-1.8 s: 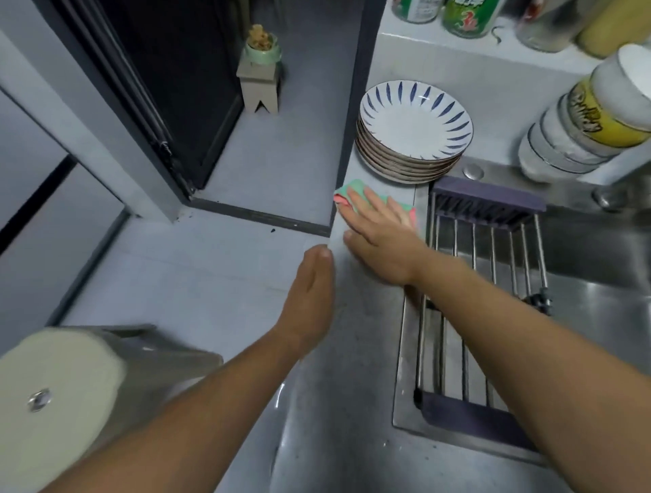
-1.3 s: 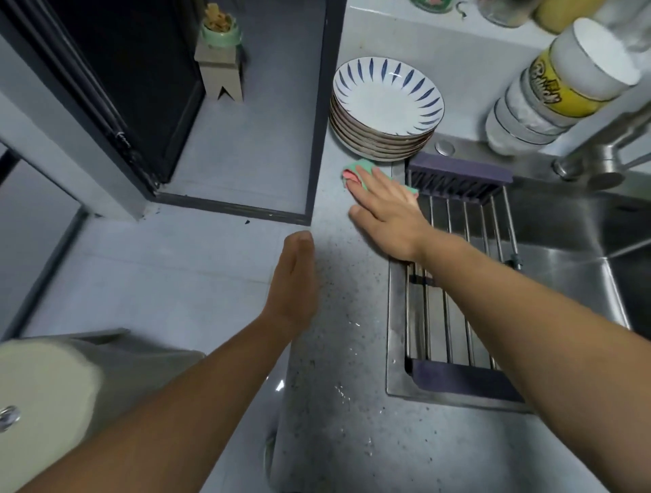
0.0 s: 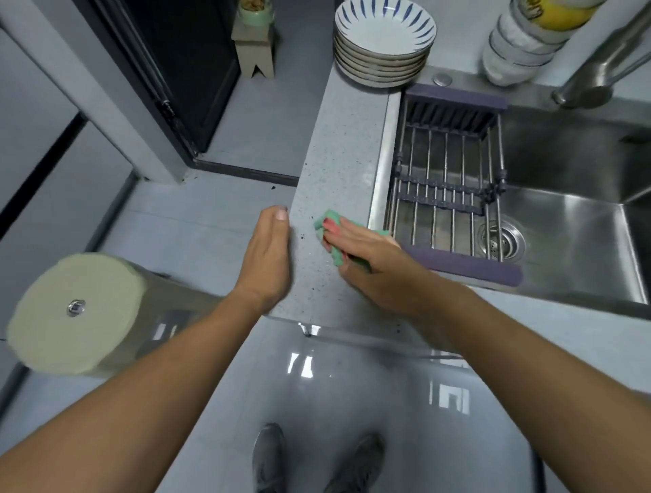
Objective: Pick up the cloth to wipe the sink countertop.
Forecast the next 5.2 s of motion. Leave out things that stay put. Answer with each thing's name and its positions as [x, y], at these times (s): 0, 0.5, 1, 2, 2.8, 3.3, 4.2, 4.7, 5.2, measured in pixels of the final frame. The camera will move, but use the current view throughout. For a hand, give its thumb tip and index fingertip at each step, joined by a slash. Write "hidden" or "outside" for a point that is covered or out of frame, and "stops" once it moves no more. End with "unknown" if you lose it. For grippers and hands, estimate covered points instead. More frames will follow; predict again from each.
green and pink cloth: [344, 237] [364, 261] [343, 263] [458, 283] [609, 312] outside outside outside outside
left hand: [277, 211]/[296, 215] [295, 239]/[304, 218] [289, 224]/[303, 206] [395, 218]/[402, 226] [519, 274]/[497, 257] [588, 274]/[553, 257] outside [644, 201]/[641, 223] outside
right hand: [340, 259]/[321, 227] [345, 306]/[354, 264] [323, 316]/[332, 267] [436, 325]/[448, 278] [579, 347]/[587, 303] outside outside outside outside

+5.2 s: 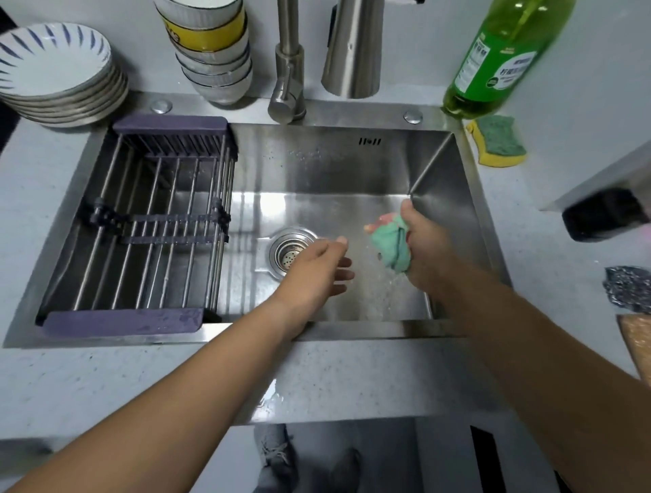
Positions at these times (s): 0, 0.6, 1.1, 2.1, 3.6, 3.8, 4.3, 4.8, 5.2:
green and pink cloth: [392, 243] [398, 300] [290, 360] [508, 350] [441, 116] [340, 82] [376, 81] [406, 76] [421, 89]
left hand: [344, 239]/[353, 251] [372, 294]/[375, 287] [209, 292]/[222, 304] [346, 313]/[345, 312] [341, 148]/[319, 138] [340, 158]/[324, 145] [364, 117]/[335, 92] stops
right hand: [401, 203]/[380, 226] [405, 270]/[390, 279] [275, 406]/[281, 351] [474, 379]/[498, 336] [442, 118]/[439, 95] [340, 82]/[325, 80] [382, 90]/[363, 77] [392, 89]/[394, 74] [399, 100]/[406, 82]

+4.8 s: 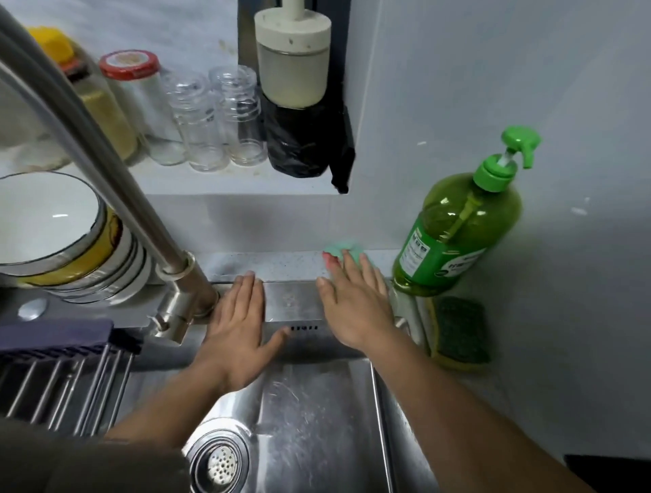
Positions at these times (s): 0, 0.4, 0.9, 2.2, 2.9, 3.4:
green and pink cloth: [343, 257] [362, 270] [351, 380] hidden outside outside
left hand: [286, 326]/[255, 273] [288, 326]/[258, 273] [331, 383]/[326, 357] outside outside outside
right hand: [324, 277]/[331, 250] [334, 288]/[345, 258] [349, 353]/[336, 358] outside outside outside

